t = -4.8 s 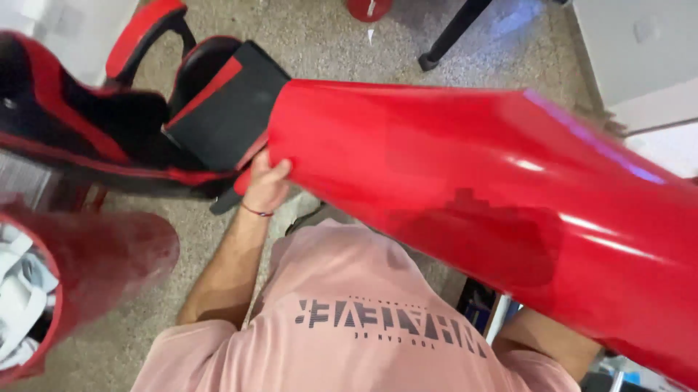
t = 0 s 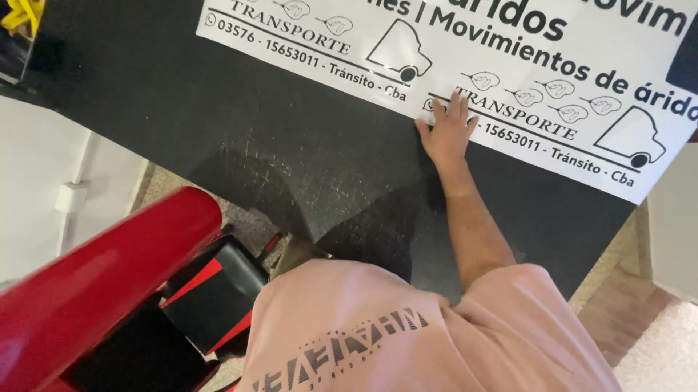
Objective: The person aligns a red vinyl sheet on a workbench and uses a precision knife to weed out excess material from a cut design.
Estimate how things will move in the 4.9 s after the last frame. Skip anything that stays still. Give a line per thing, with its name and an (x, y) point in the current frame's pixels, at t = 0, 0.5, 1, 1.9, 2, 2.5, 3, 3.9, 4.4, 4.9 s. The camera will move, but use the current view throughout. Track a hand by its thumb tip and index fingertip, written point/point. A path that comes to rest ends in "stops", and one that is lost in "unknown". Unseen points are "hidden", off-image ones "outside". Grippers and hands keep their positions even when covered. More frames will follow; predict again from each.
red vinyl sheet: hidden hidden (195, 199) (337, 165) (332, 171) (324, 168) (327, 175) (230, 97) (239, 109) (230, 124)
white sign sheet with black lettering: (469, 71) (450, 88) stops
right hand: (417, 120)/(434, 101) (365, 159)/(373, 139) (436, 189)/(438, 165) (417, 258)/(429, 260) (413, 260)/(427, 262) (398, 256)/(413, 252) (394, 250)/(402, 233) (282, 286)/(297, 282) (283, 328)/(292, 325) (346, 312)/(355, 305)

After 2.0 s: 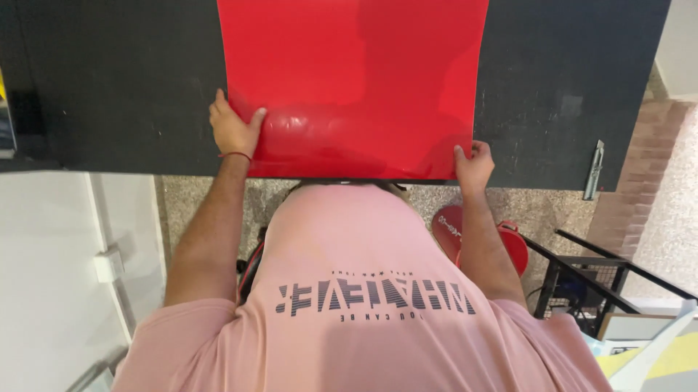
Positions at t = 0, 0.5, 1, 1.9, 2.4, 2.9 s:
red vinyl sheet: (352, 82) (344, 81) (352, 83) (218, 45) (234, 51) (231, 75)
left hand: (262, 110)/(220, 89) (309, 144)/(275, 116) (353, 175)/(333, 147) (274, 150)/(281, 124) (309, 163)/(313, 134) (278, 210)/(263, 191)
right hand: (458, 146)/(471, 143) (444, 147)/(457, 137) (441, 139)/(442, 118) (342, 229)/(354, 219) (355, 274)/(361, 269) (409, 230)/(413, 221)

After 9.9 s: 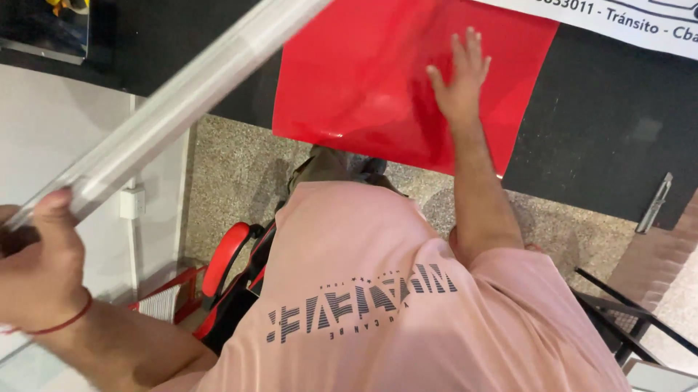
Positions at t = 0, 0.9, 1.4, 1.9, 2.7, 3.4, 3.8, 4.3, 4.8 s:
long metal straightedge: (164, 109) (415, 136) (416, 118) (431, 127) (428, 120) (429, 120) (430, 117) (432, 115) (422, 119)
left hand: (79, 177)/(58, 214) (299, 103)/(281, 98) (302, 94)/(297, 74) (296, 85)/(299, 85) (290, 84)/(298, 79) (294, 83)/(297, 78) (294, 78)/(296, 74) (293, 82)/(289, 68) (344, 105)/(300, 91)
right hand: (431, 69)/(457, 38) (464, 161)/(470, 139) (475, 131)/(474, 123) (482, 128)/(483, 126) (507, 130)/(505, 126) (508, 130)/(506, 127) (510, 126)/(508, 123) (508, 124)/(506, 120) (575, 171)/(588, 162)

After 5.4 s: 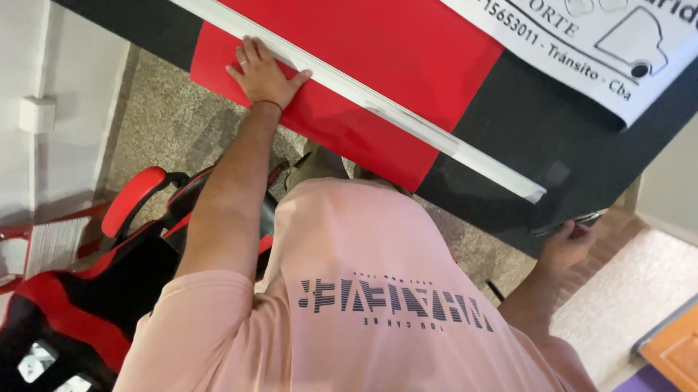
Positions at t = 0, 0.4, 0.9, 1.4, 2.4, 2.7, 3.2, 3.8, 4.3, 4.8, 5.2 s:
red vinyl sheet: (354, 65) (354, 65) (354, 65) (354, 65) (354, 65) (370, 33) (369, 15) (396, 107) (426, 248) outside outside
long metal straightedge: (354, 93) (330, 92) (321, 76) (334, 87) (365, 98) (373, 100) (464, 166) stops
silver utility knife: (569, 223) (368, 41) (247, 11) (291, 40) (526, 143) (534, 163) (534, 163) (534, 163) (534, 163) (534, 163) hidden
left hand: (311, 72)/(255, 39) (324, 83)/(268, 48) (334, 80)/(282, 45) (329, 81)/(275, 47) (324, 74)/(279, 28) (355, 110)/(337, 29) (366, 82)/(337, 27) (301, 91)/(314, 98) (392, 112)/(410, 80) (434, 326)/(452, 332) outside
right hand: (570, 220)/(574, 224) (375, 59)/(377, 41) (270, 19)/(254, 3) (310, 49)/(302, 42) (528, 164)/(531, 143) (447, 171)/(468, 146) (464, 95)/(477, 98) (439, 227)/(450, 219) (398, 350)/(426, 366) outside outside

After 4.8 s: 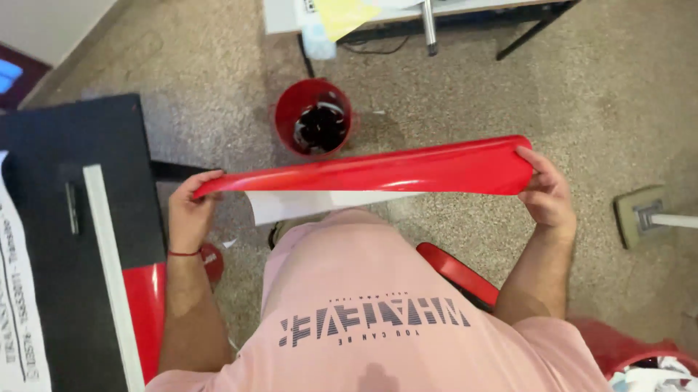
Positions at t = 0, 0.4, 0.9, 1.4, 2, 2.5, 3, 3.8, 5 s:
red vinyl sheet: (365, 176) (477, 78) (618, 15) outside outside outside outside outside outside
left hand: (227, 189)/(217, 170) outside outside outside outside unknown
right hand: (522, 195)/(522, 150) (625, 138)/(653, 103) outside outside outside outside outside outside outside

